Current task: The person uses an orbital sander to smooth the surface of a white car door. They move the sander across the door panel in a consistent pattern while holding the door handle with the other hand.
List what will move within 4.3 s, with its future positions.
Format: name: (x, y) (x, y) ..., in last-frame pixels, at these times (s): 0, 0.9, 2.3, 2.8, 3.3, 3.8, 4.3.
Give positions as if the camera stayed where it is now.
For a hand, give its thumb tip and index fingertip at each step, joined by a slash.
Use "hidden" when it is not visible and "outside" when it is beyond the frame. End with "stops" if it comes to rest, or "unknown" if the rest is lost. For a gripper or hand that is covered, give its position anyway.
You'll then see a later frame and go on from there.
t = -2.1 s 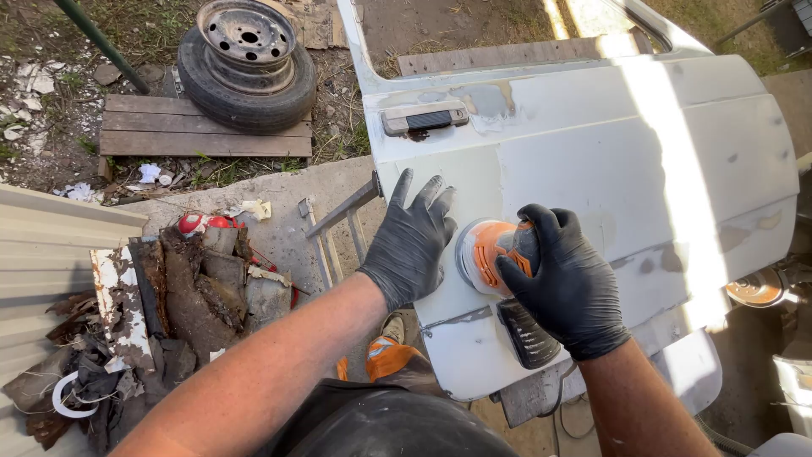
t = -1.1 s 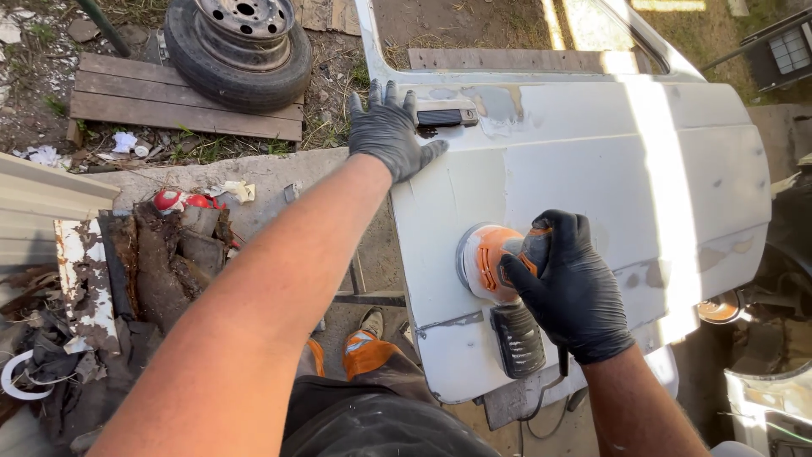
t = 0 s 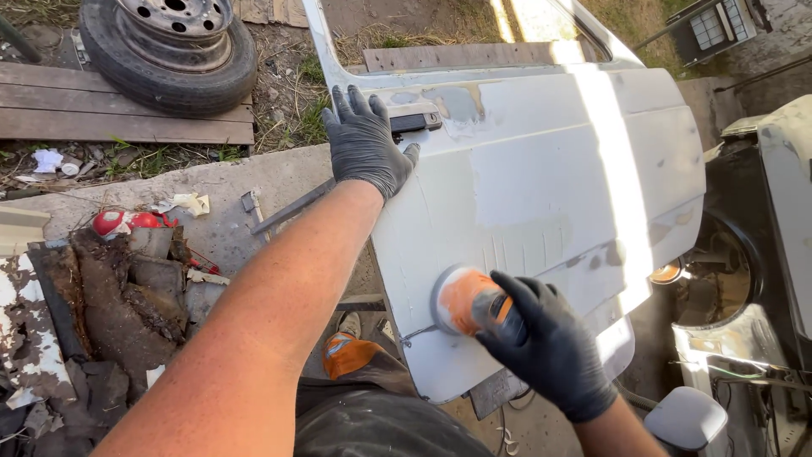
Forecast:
orange and black orbital sander: (477, 305) (453, 303) (447, 311) (452, 307) (482, 294) (483, 297) (499, 290)
right hand: (484, 336)/(497, 274) (461, 333)/(470, 266) (451, 332)/(469, 276) (458, 328)/(477, 271) (487, 320)/(509, 251) (490, 326)/(509, 262) (510, 311)/(533, 249)

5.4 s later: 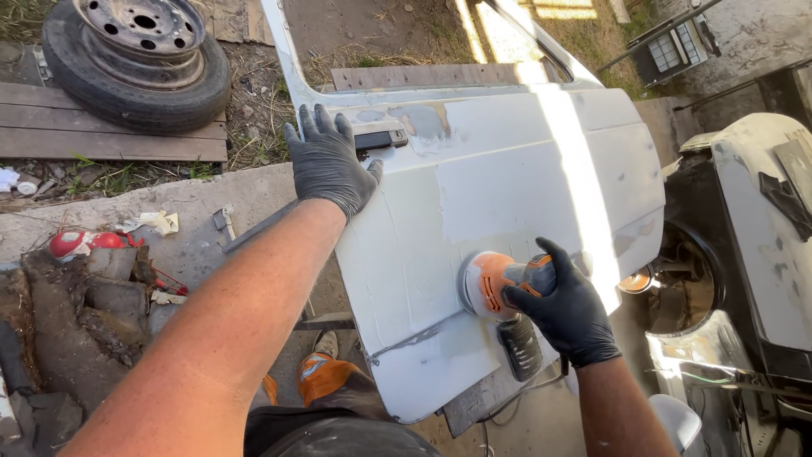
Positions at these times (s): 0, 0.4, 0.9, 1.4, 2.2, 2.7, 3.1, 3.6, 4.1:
orange and black orbital sander: (502, 284) (504, 281) (469, 313) (497, 287) (439, 327) (434, 321) (428, 331) (435, 307) (422, 326)
right hand: (504, 295)/(539, 242) (503, 294)/(531, 241) (475, 335)/(492, 281) (499, 300)/(526, 253) (446, 349)/(460, 294) (436, 349)/(459, 284) (424, 350)/(440, 292) (440, 332)/(453, 261) (426, 346)/(437, 287)

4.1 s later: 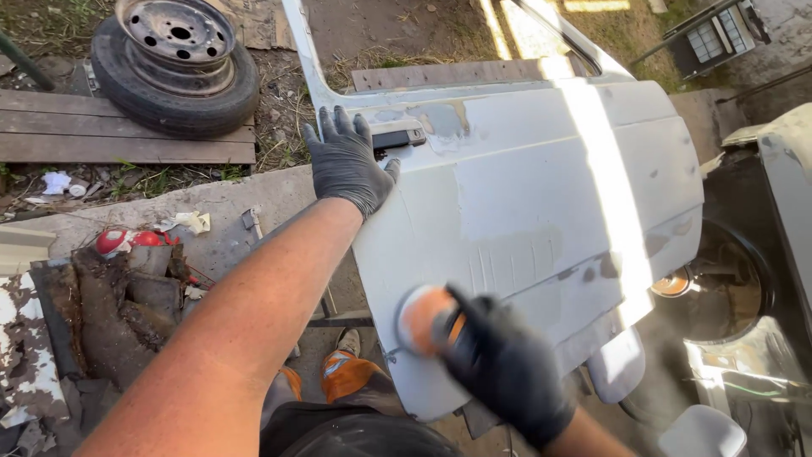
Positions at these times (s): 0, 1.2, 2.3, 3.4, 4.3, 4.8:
orange and black orbital sander: (438, 324) (521, 263) (482, 302) (495, 237) (537, 282) (537, 289)
right hand: (442, 343)/(453, 284) (527, 283)/(551, 218) (486, 330)/(504, 282) (499, 250)/(514, 205) (541, 293)/(565, 270) (537, 311)/(565, 270)

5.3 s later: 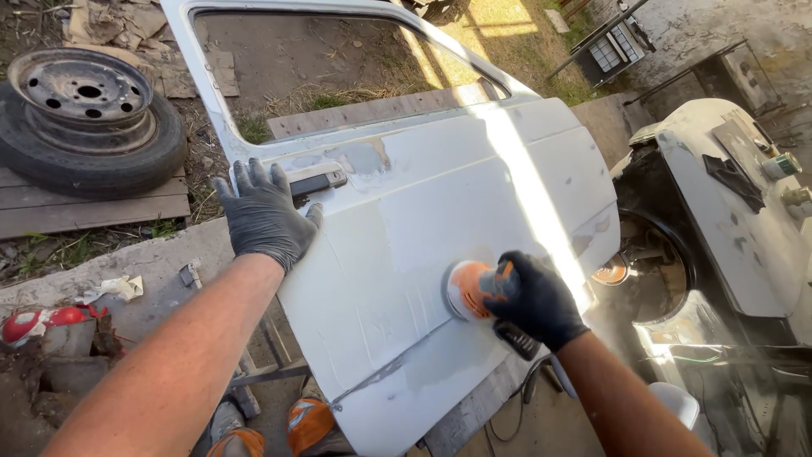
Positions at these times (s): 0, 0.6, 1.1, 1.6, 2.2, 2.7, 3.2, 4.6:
orange and black orbital sander: (481, 289) (439, 327) (472, 307) (492, 290) (440, 349) (466, 332) (486, 322) (464, 345)
right hand: (484, 302)/(503, 261) (449, 353)/(465, 309) (478, 326)/(498, 281) (496, 304)/(518, 263) (450, 368)/(465, 336) (469, 346)/(496, 310) (483, 341)/(514, 305) (467, 364)/(497, 332)

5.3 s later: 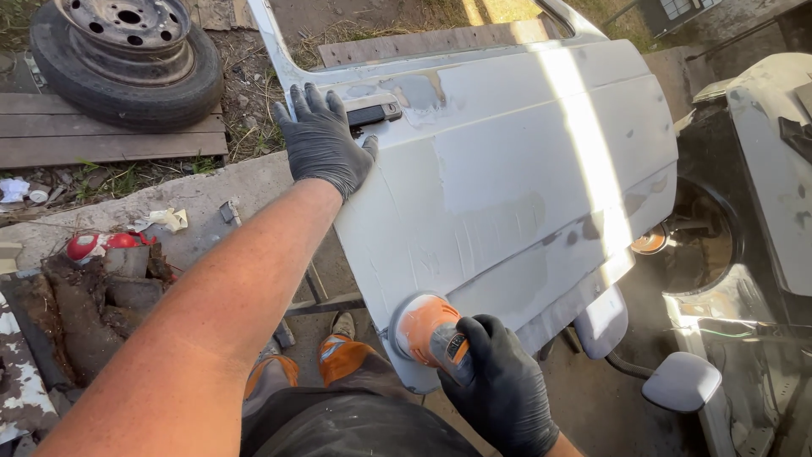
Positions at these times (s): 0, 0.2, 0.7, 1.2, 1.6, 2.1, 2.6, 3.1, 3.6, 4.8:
orange and black orbital sander: (434, 335) (489, 287) (480, 267) (444, 300) (459, 275) (437, 334) (414, 324) (406, 326) (422, 349) (426, 359)
right hand: (448, 364)/(461, 329) (493, 307)/(525, 267) (487, 285)/(511, 236) (448, 324)/(473, 262) (474, 308)/(493, 236) (436, 361)/(469, 318) (437, 347)/(430, 330) (414, 361)/(411, 340) (443, 389)/(452, 346) (442, 394)/(452, 351)

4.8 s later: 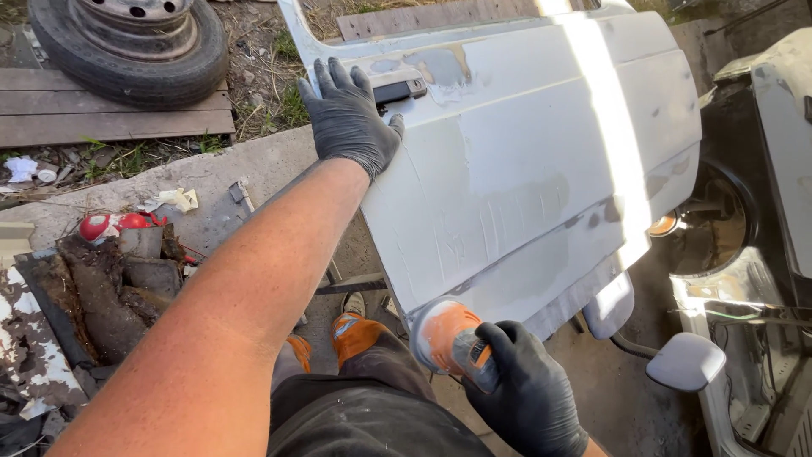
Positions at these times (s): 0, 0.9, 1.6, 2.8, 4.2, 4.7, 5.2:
orange and black orbital sander: (454, 340) (490, 286) (455, 295) (568, 240) (586, 223) (617, 212) (580, 270)
right hand: (470, 375)/(481, 333) (509, 315)/(508, 292) (466, 351)/(464, 322) (580, 263)/(584, 247) (598, 251)/(593, 235) (635, 229)/(631, 215) (586, 284)/(606, 250)

